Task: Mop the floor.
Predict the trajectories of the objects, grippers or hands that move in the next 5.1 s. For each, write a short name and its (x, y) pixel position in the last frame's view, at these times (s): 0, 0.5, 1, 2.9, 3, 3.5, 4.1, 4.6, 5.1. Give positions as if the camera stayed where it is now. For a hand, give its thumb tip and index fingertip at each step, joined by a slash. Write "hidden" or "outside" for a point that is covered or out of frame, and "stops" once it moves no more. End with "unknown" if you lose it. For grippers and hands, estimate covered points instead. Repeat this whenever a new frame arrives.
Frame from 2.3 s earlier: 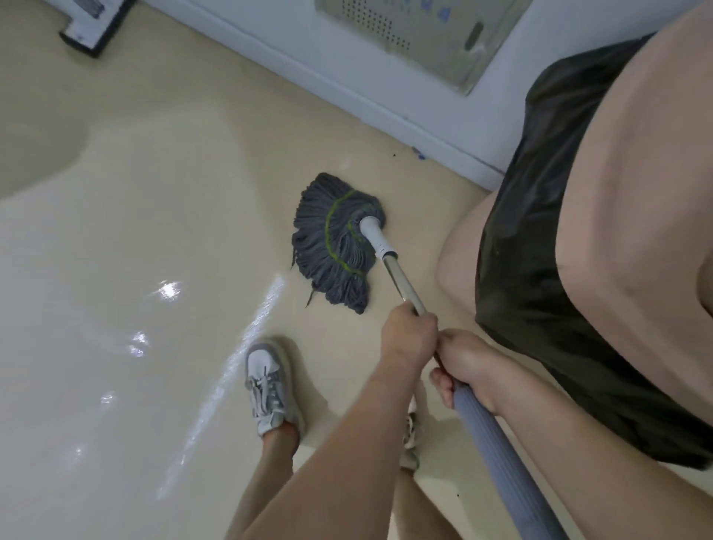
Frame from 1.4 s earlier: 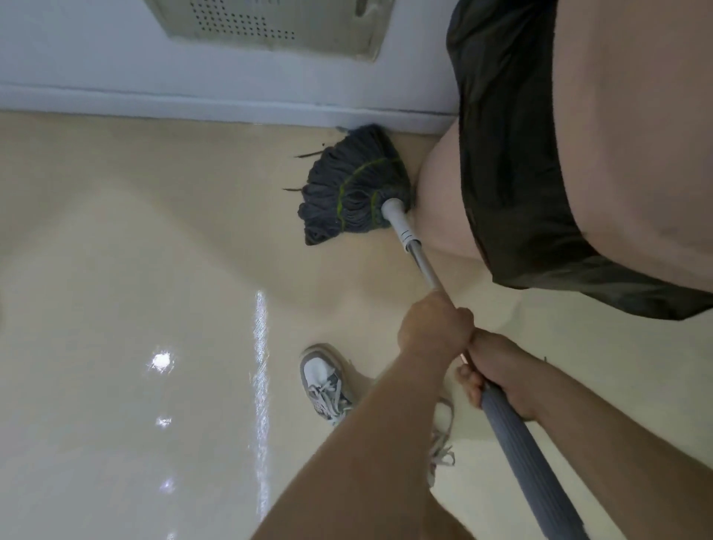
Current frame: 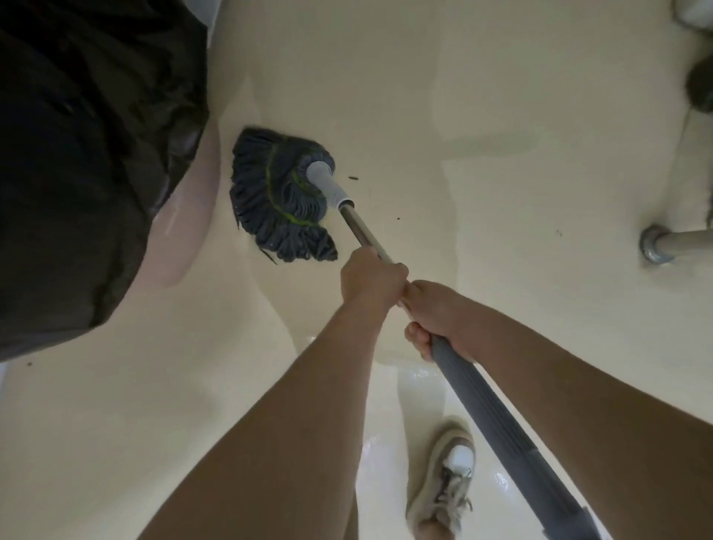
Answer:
gray string mop with metal handle: (358, 226) (503, 333) (294, 325) (478, 349) (449, 371) (556, 461) outside (601, 499) outside
left hand: (400, 266)/(384, 265) (553, 407)/(506, 356) (340, 362)/(327, 361) (498, 419)/(476, 384) (464, 438)/(450, 412) (577, 519)/(541, 484) outside outside/(558, 516) (700, 537)/(676, 526)
right hand: (399, 284)/(395, 311) (554, 432)/(553, 468) (351, 398)/(348, 406) unknown

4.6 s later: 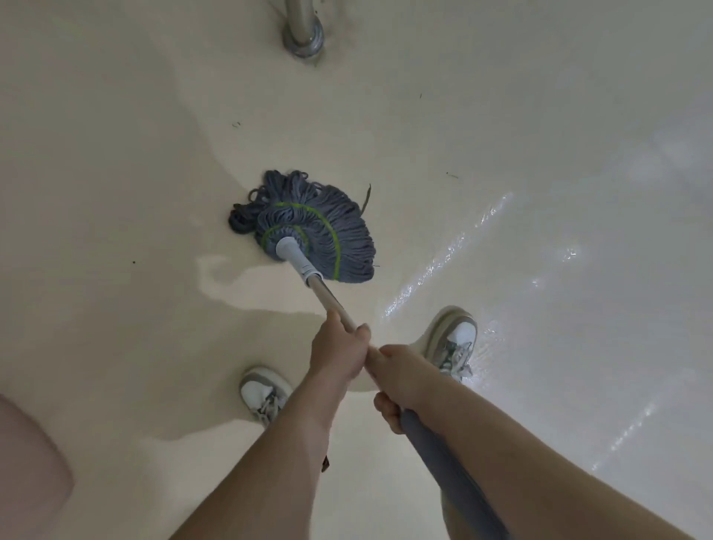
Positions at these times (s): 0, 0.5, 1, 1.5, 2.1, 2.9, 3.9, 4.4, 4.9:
gray string mop with metal handle: (325, 295) (426, 179) (490, 54) (583, 87) (467, 125) (499, 117) (218, 285) (153, 301) (392, 268)
left hand: (369, 324)/(354, 325) (455, 212)/(448, 221) (523, 96)/(497, 111) (576, 138)/(555, 126) (455, 181)/(441, 175) (459, 154)/(451, 153) (148, 325)/(184, 299) (85, 308)/(109, 297) (341, 280)/(344, 269)
right hand: (364, 346)/(370, 378) (479, 206)/(470, 210) (528, 95)/(519, 105) (580, 136)/(555, 139) (442, 195)/(430, 191) (443, 146)/(440, 131) (110, 320)/(126, 306) (23, 299)/(54, 294) (289, 267)/(298, 259)

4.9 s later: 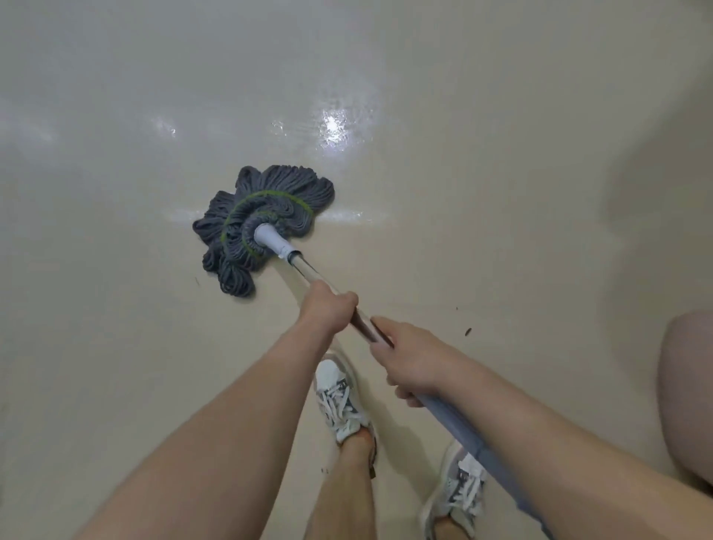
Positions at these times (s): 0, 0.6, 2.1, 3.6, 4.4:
gray string mop with metal handle: (306, 271) (290, 180) (387, 426) outside outside
left hand: (353, 296)/(344, 301) (335, 214)/(328, 216) (445, 455)/(420, 436) outside outside
right hand: (380, 347)/(369, 345) (338, 230)/(323, 240) (465, 504)/(443, 500) outside outside

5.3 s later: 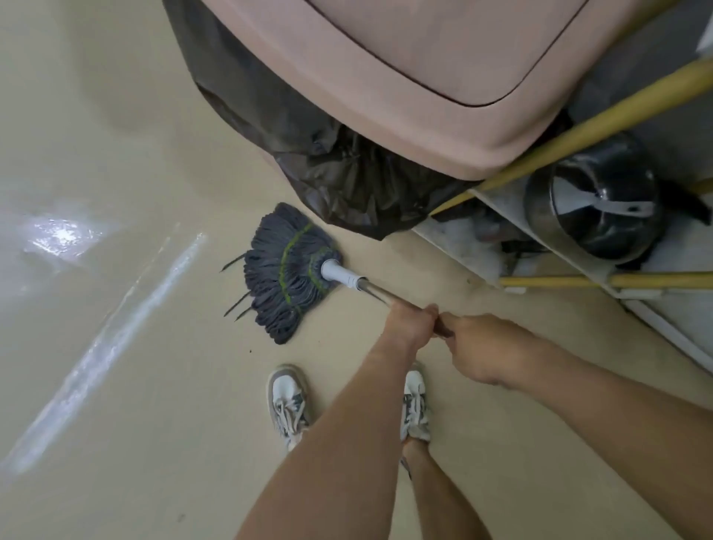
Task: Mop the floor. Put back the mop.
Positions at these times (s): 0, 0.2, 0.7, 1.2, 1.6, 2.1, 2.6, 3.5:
gray string mop with metal handle: (378, 292) (417, 278) (457, 249) (523, 276) (684, 273) outside outside hidden
left hand: (433, 306)/(429, 316) (461, 283)/(455, 295) (519, 242)/(500, 222) (550, 254)/(527, 240) (601, 280)/(574, 256) outside outside outside
right hand: (451, 339)/(438, 326) (507, 306)/(490, 298) (549, 215)/(533, 217) outside outside unknown

